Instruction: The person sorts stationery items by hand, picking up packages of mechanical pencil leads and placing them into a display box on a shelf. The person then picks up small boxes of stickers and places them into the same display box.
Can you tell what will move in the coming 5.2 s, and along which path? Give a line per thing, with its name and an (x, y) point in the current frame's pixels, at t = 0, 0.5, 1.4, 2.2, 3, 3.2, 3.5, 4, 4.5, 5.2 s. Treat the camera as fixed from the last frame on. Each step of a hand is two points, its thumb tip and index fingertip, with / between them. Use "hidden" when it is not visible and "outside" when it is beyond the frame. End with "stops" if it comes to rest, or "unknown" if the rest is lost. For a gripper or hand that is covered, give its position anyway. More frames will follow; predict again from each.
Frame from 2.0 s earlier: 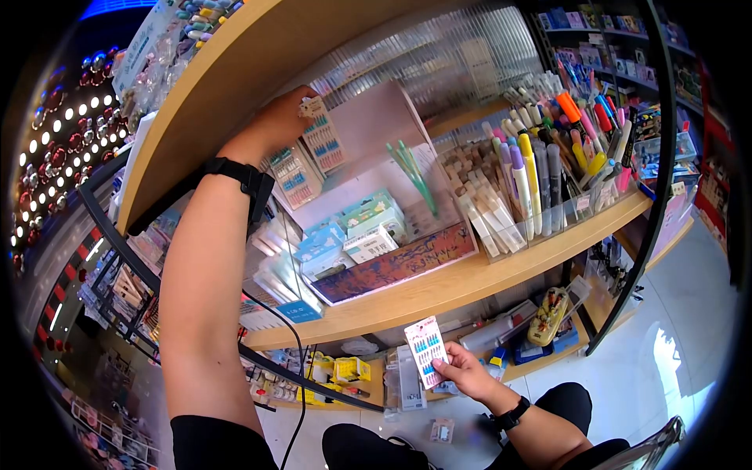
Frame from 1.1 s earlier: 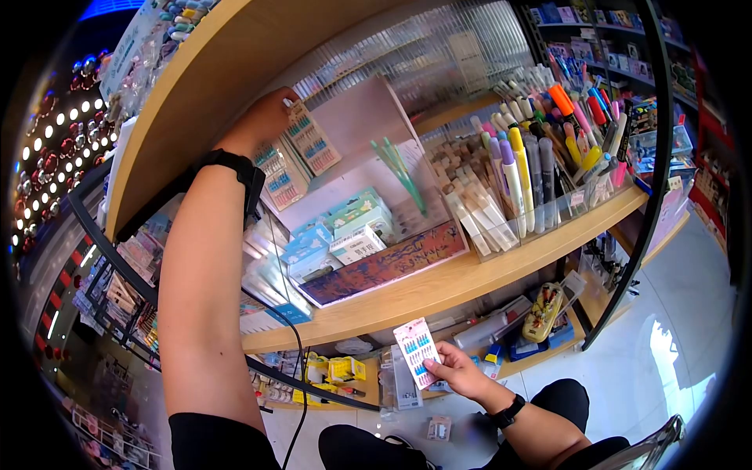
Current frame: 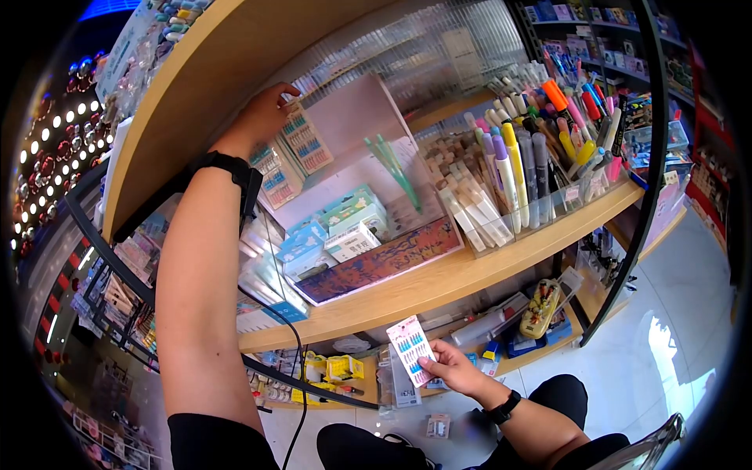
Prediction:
beige pencil lead pack: (305, 139) (306, 154) (306, 154) (306, 154) (306, 154) (306, 154) hidden hidden hidden hidden
beige pencil lead pack: hidden hidden hidden (387, 375) (265, 111) (285, 114) (302, 135) (305, 139) (307, 142) (307, 154)
pink pencil lead pack: (412, 350) (417, 350) (409, 362) (410, 367) (422, 351) (426, 348) (427, 346) (426, 347) (421, 350) (408, 373)
left hand: (287, 106)/(297, 92) (284, 117)/(288, 94) (393, 366)/(403, 332) (389, 369)/(401, 336) (248, 103)/(248, 83) (270, 98)/(271, 81) (288, 113)/(296, 90) (287, 120)/(293, 93) (287, 118)/(292, 85) (388, 374)/(396, 351)
right hand: (421, 357)/(416, 352) (425, 349)/(419, 344) (419, 368)/(404, 362) (415, 383)/(402, 378) (426, 363)/(413, 359) (429, 358)/(416, 355) (431, 356)/(418, 353) (430, 356)/(417, 354) (425, 359)/(413, 356) (413, 382)/(404, 377)

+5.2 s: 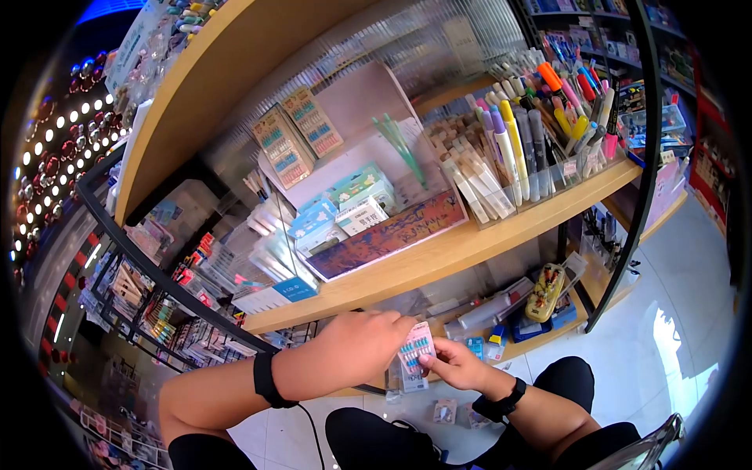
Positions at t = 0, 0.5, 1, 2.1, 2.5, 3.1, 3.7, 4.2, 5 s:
pink pencil lead pack: (416, 349) (314, 114) (304, 91) (312, 123) (316, 128) stops
left hand: (397, 344)/(405, 321) (272, 99)/(276, 82) (278, 70)/(281, 57) (297, 100)/(291, 83) (304, 93)/(286, 74) outside (323, 445)/(328, 445) (373, 372)/(366, 370) (355, 378)/(358, 379)
right hand: (422, 357)/(412, 352) (437, 355)/(429, 325) (437, 349)/(432, 340) (436, 348)/(431, 343) (436, 346)/(433, 343) (435, 353)/(433, 350) (438, 351)/(439, 349) (435, 381)/(441, 379) (465, 401)/(488, 387)

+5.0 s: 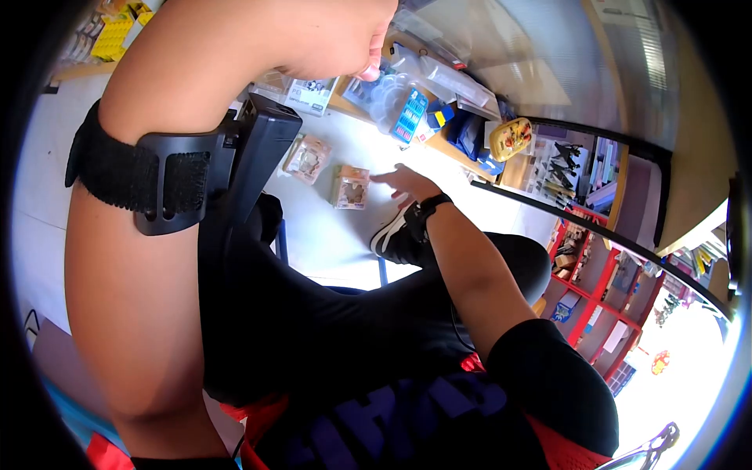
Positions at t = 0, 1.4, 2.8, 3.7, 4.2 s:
pink pencil lead pack: hidden hidden (605, 119) (665, 112) (625, 85)
blue pencil lead pack: (410, 116) (433, 79) (596, 145) (647, 138) (628, 126)
left hand: (369, 67)/(358, 73) (419, 65)/(372, 61) (594, 149)/(586, 134) (662, 117)/(649, 114) (636, 90)/(625, 72)
right hand: (372, 176)/(393, 169) (422, 92)/(432, 95) (607, 182)/(607, 128) (651, 156)/(650, 132) (638, 138)/(633, 117)

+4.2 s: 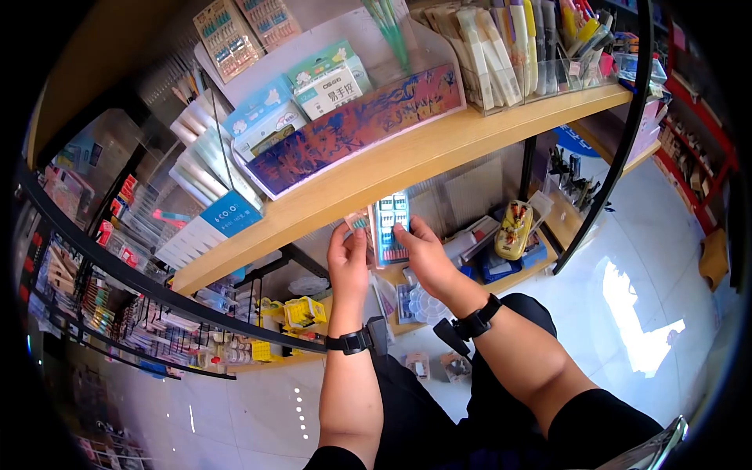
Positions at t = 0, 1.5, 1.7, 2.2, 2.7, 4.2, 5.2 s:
pink pencil lead pack: (360, 233) outside outside (263, 8) (270, 10) (274, 19) outside
blue pencil lead pack: (391, 228) (417, 269) (415, 270) (416, 272) (413, 272) (410, 273) (401, 282)
left hand: (358, 228)/(359, 221) outside outside outside (253, 1)/outside outside (379, 284)/(378, 267)
right hand: (399, 220)/(389, 217) (430, 270)/(426, 266) (428, 272)/(424, 267) (429, 274)/(425, 267) (426, 274)/(423, 269) (423, 274)/(420, 268) (420, 277)/(398, 278)

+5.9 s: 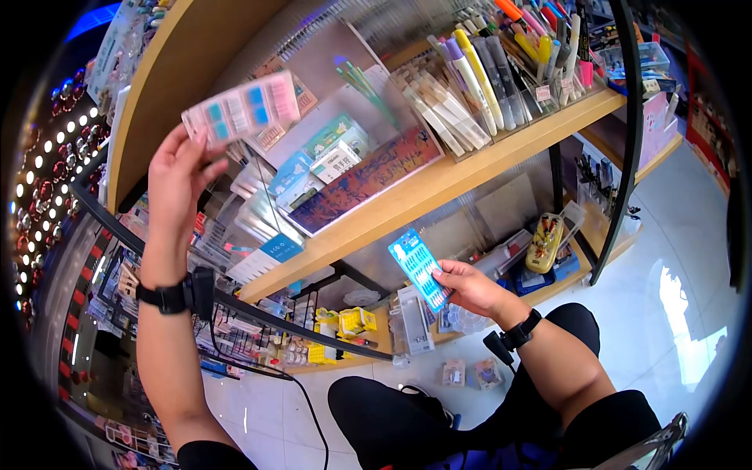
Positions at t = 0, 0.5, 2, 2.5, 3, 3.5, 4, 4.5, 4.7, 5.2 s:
pink pencil lead pack: (242, 110) (262, 64) (285, 95) (285, 95) (285, 95) (285, 95) (285, 95) hidden hidden hidden
blue pencil lead pack: (419, 270) (420, 270) (404, 287) (391, 305) (390, 293) (250, 63) (268, 77) (281, 90) (283, 90) (287, 77)
left hand: (199, 129)/(208, 120) (232, 65)/(230, 62) (309, 141)/(310, 139) (374, 289)/(380, 261) (368, 278)/(376, 263) (217, 82)/(217, 75) (237, 70)/(236, 58) (258, 70)/(260, 55) (261, 70)/(262, 55) (347, 165)/(342, 160)
right hand: (435, 268)/(422, 271) (434, 271)/(422, 272) (424, 290)/(413, 291) (417, 302)/(408, 305) (434, 272)/(411, 258) (439, 268)/(421, 255) (437, 269)/(423, 259) (435, 270)/(422, 266) (434, 271)/(422, 268) (437, 263)/(434, 261)

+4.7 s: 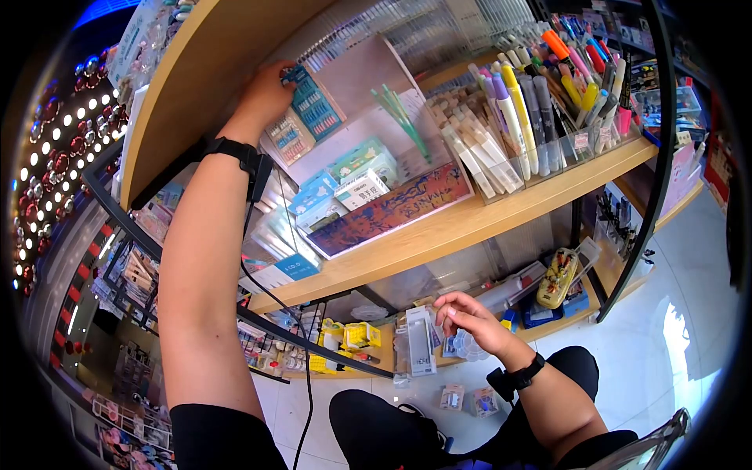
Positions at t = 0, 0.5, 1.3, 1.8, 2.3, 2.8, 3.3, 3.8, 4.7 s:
stack of small sticker boxes: (483, 402) (483, 402) (483, 402) (483, 402) (483, 402) (486, 400) (480, 404) (459, 394) (420, 339)
left hand: (290, 79)/(292, 63) (381, 216)/(376, 212) (370, 366)/(372, 364) (358, 317)/(373, 335) (377, 340)/(387, 350) (383, 358)/(388, 360) (370, 364)/(370, 359) (401, 358)/(400, 356) (405, 350)/(410, 331)
right hand: (449, 309)/(437, 303) (452, 299)/(449, 296) (459, 303)/(459, 302) (452, 328)/(455, 329) (456, 380)/(469, 377) (478, 407)/(498, 394) (473, 410)/(496, 396) (456, 402)/(468, 388) (428, 342)/(428, 329)

